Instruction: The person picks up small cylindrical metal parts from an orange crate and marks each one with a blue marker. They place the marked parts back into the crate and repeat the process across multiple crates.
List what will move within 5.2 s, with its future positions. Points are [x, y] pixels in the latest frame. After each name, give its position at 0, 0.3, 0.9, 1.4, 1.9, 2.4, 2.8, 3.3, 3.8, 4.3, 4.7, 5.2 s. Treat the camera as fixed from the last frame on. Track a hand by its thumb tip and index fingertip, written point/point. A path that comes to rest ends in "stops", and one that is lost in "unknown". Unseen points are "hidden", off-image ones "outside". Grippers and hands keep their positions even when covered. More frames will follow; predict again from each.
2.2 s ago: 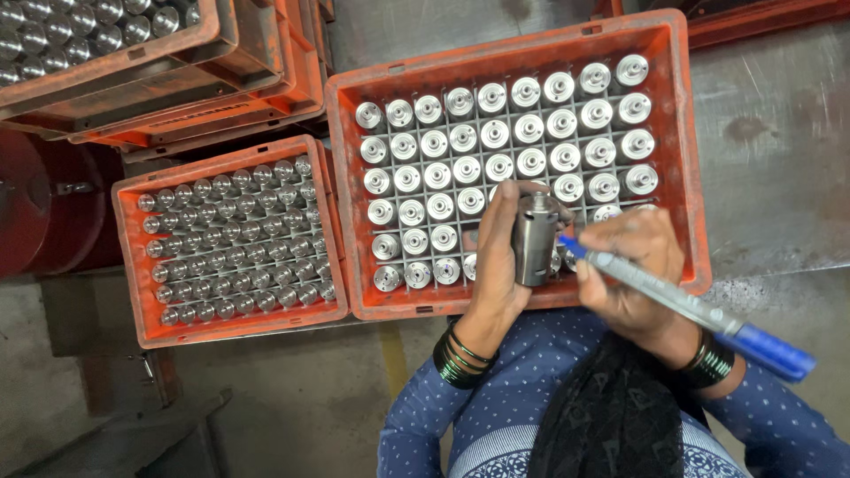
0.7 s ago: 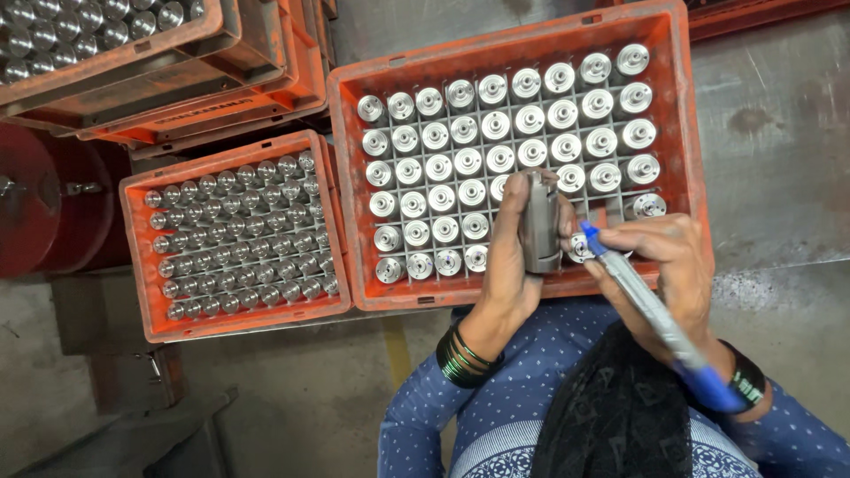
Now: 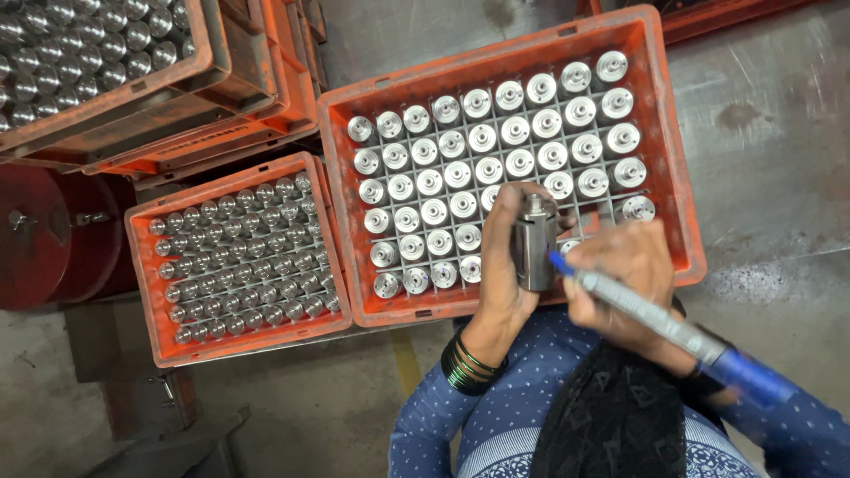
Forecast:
blue marker pen: [668, 325] [688, 308] [685, 240] [684, 231] [693, 309] [677, 336] [665, 347] [729, 290] [603, 265] [653, 307] [662, 320] [664, 333]
cylindrical metal part: [537, 243] [542, 243] [510, 224] [497, 223] stops
cylindrical metal part: [637, 210] [637, 210] [634, 214] [638, 212] [550, 238] [555, 239] [547, 241] [536, 219] [531, 221] hidden hidden hidden
cylindrical metal part: [571, 251] [571, 251] [571, 251] [571, 251] [571, 251] [571, 251] [571, 251] [571, 251] [570, 253] [565, 239] [549, 238] [542, 241]
left hand: [501, 192]/[540, 196] [507, 191]/[545, 198] [524, 233]/[501, 206] [507, 240]/[491, 216] [519, 188]/[560, 196] [546, 200]/[554, 194] [539, 195]/[549, 194] [553, 222]/[525, 199] [497, 235]/[514, 198] [493, 209]/[523, 189] [522, 196]/[552, 197] [523, 197]/[546, 198]
right hand: [570, 276]/[582, 262] [575, 258]/[595, 244] [631, 223]/[649, 200] [631, 236]/[646, 191] [607, 289]/[652, 240] [576, 270]/[604, 261] [576, 281]/[595, 275] [623, 240]/[645, 227] [574, 275]/[578, 230] [577, 306]/[619, 273] [591, 278]/[620, 244] [572, 277]/[589, 268]

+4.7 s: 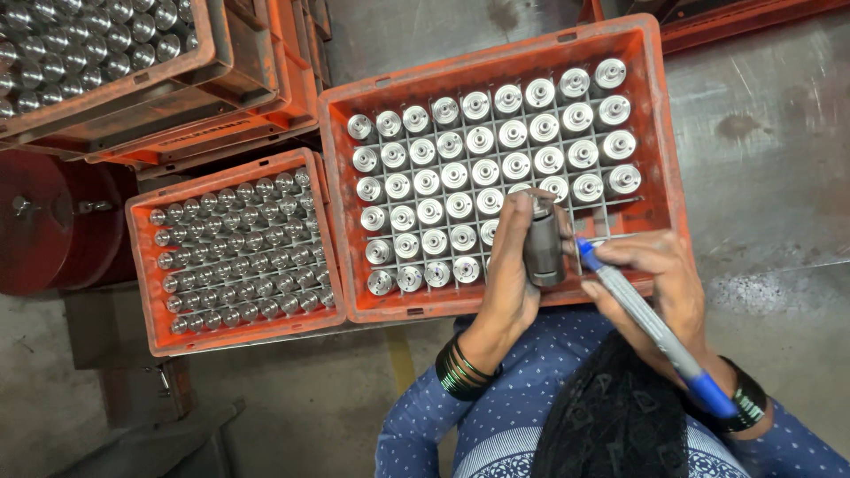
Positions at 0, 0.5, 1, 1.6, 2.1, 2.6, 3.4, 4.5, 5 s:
blue marker pen: [652, 327] [653, 339] [664, 319] [644, 269] [671, 313] [697, 316] [700, 310] [684, 272] [685, 319]
cylindrical metal part: [543, 242] [536, 245] [545, 245] [562, 232] hidden hidden hidden [561, 225] [561, 225]
cylindrical metal part: [599, 253] [599, 253] [600, 253] [600, 253] [576, 237] [549, 241] [563, 242] [599, 207] [599, 207]
cylindrical metal part: hidden hidden hidden hidden hidden hidden hidden [638, 250] [574, 247]
left hand: [518, 199]/[548, 201] [519, 200]/[542, 202] [519, 194]/[539, 200] [562, 245]/[573, 213] [514, 196]/[550, 195] [530, 197]/[562, 202] [531, 190]/[568, 200] [551, 207]/[541, 180] [542, 197]/[576, 210]
right hand: [584, 283]/[613, 250] [565, 281]/[582, 273] [574, 265]/[593, 255] [601, 271]/[618, 234] [590, 311]/[632, 265] [587, 268]/[607, 251] [601, 261]/[617, 252] [626, 288]/[638, 230] [612, 286]/[652, 245]

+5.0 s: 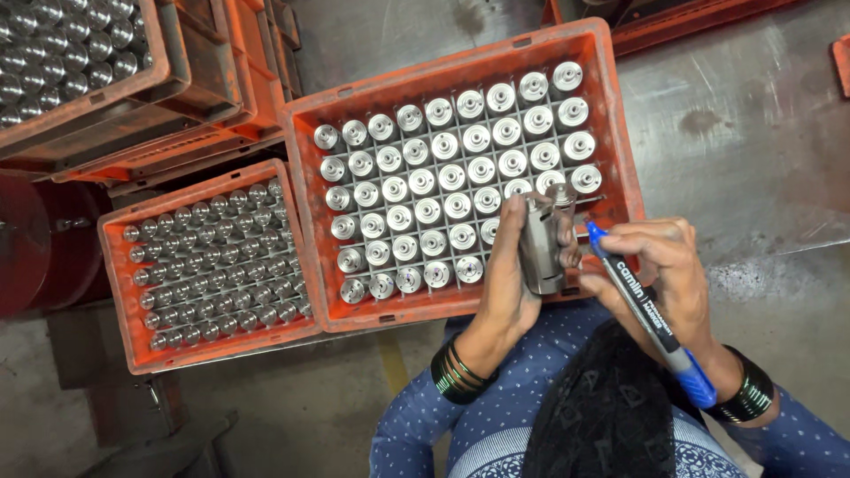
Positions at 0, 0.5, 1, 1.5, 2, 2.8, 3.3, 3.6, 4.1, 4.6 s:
blue marker pen: [648, 313] [659, 338] [681, 319] [795, 264] [592, 229] [650, 238] [628, 297] [629, 310] [622, 296] [778, 279]
cylindrical metal part: [542, 247] [537, 244] [541, 252] [610, 223] [603, 220] [591, 217] stops
cylindrical metal part: hidden hidden hidden hidden [493, 264] [461, 222] [504, 235] [506, 238] [506, 237] [599, 257]
left hand: [511, 198]/[545, 209] [519, 200]/[546, 200] [510, 202]/[542, 210] [605, 245]/[619, 204] [474, 269]/[501, 236] [429, 184]/[459, 173] [494, 203]/[499, 197] [480, 191]/[507, 192] [474, 190]/[503, 195] [596, 258]/[592, 232]
right hand: [580, 283]/[615, 242] [566, 281]/[582, 270] [574, 273]/[588, 263] [708, 227]/[741, 209] [554, 233]/[568, 195] [601, 221]/[627, 177] [541, 253]/[563, 240] [540, 264]/[563, 256] [546, 253]/[565, 242] [695, 236]/[732, 229]

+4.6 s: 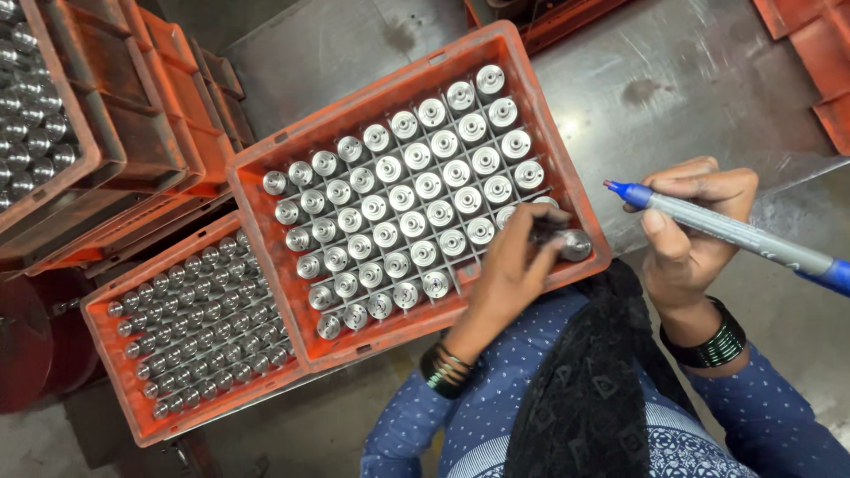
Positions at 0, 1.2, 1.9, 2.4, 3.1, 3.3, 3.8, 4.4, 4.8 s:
blue marker pen: [733, 234] [619, 245] [602, 316] [614, 300] [666, 246] [609, 244] [578, 255] [637, 230] [624, 296]
cylindrical metal part: [436, 284] [409, 227] [475, 243] [476, 240] [544, 251] [539, 253] [531, 248] stops
cylindrical metal part: [406, 295] [406, 295] [406, 295] [406, 295] [406, 295] [404, 291] [398, 284] [391, 274] [469, 238]
left hand: [564, 243]/[555, 218] [378, 218]/[390, 183] [451, 205]/[465, 197] [437, 198]/[471, 196] [535, 251]/[524, 229] [469, 257]/[447, 230] [431, 304]/[415, 259] [368, 248]/[392, 216] [442, 207]/[452, 201]
right hand: [647, 206]/[682, 191] [565, 241]/[578, 186] [509, 277]/[522, 264] [521, 273]/[529, 260] [570, 230]/[590, 209] [561, 247]/[575, 216] [550, 272]/[565, 237] [577, 226]/[602, 179] [530, 272]/[546, 252]

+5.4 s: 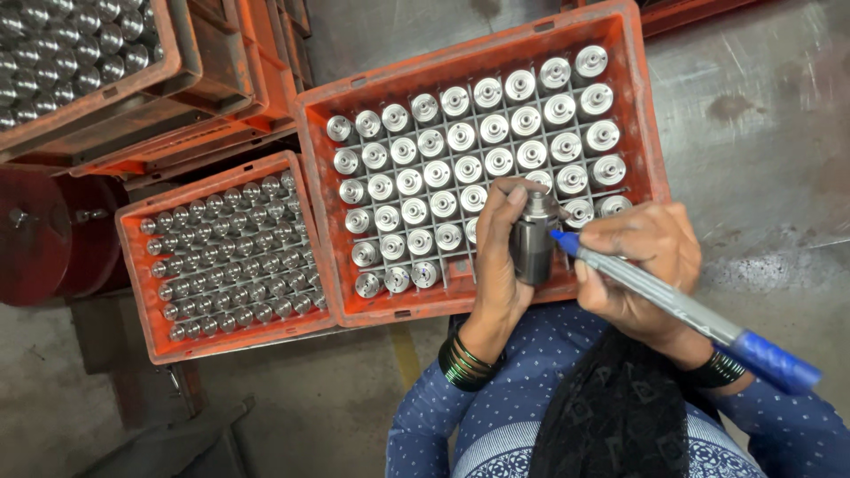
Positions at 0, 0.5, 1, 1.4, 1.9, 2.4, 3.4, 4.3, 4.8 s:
blue marker pen: [681, 307] [655, 321] [718, 260] [718, 238] [729, 242] [726, 240] [703, 217] [652, 324] [669, 301]
cylindrical metal part: [535, 239] [537, 235] [524, 238] [520, 235] [553, 227] [549, 251] stops
cylindrical metal part: [424, 274] [424, 274] [424, 274] [424, 274] [424, 274] [424, 274] [393, 260] [494, 264] [499, 262]
left hand: [516, 195]/[533, 193] [508, 185]/[537, 191] [505, 185]/[530, 195] [497, 182]/[536, 182] [530, 198]/[550, 178] [522, 251]/[518, 219] [371, 306]/[346, 233] [462, 222]/[506, 221] [466, 214]/[505, 217]
right hand: [576, 250]/[601, 241] [570, 269]/[587, 258] [623, 238]/[648, 223] [634, 222]/[651, 212] [647, 224]/[664, 214] [644, 225]/[660, 209] [643, 205]/[669, 190] [548, 283]/[565, 270] [564, 264]/[589, 243]

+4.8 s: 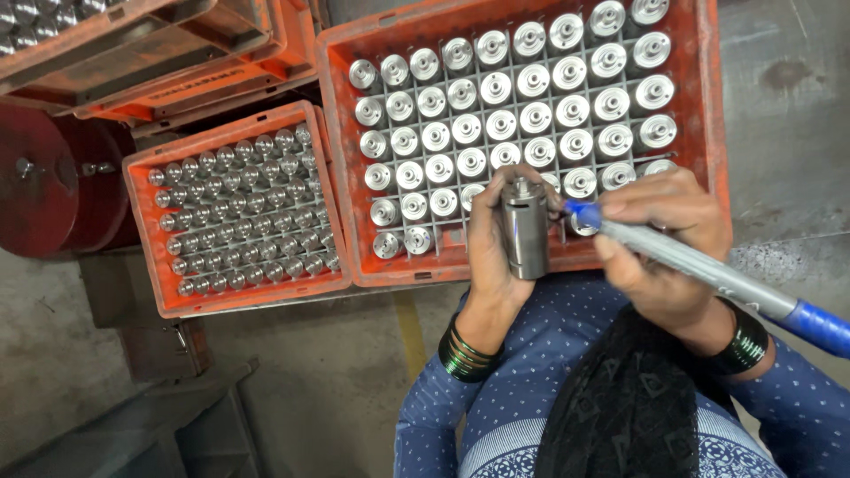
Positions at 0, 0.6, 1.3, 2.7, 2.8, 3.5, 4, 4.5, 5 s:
blue marker pen: [713, 276] [695, 297] [667, 288] hidden hidden [657, 268] [715, 282] [658, 293] [716, 270]
cylindrical metal part: [526, 230] [522, 244] [581, 232] hidden hidden hidden hidden hidden hidden
cylindrical metal part: [417, 240] [417, 240] [417, 240] [424, 218] [480, 208] [545, 205] [556, 209] [549, 210] [548, 216]
left hand: [492, 178]/[534, 183] [506, 167]/[526, 206] [546, 199]/[559, 180] [368, 249]/[386, 183] [466, 166]/[501, 146] [530, 172]/[542, 164] [535, 163]/[558, 166] [533, 161]/[550, 163] [546, 180]/[539, 173]
right hand: [599, 233]/[629, 212] [642, 279]/[659, 247] [591, 295]/[641, 244] [793, 45]/[847, 10] unknown

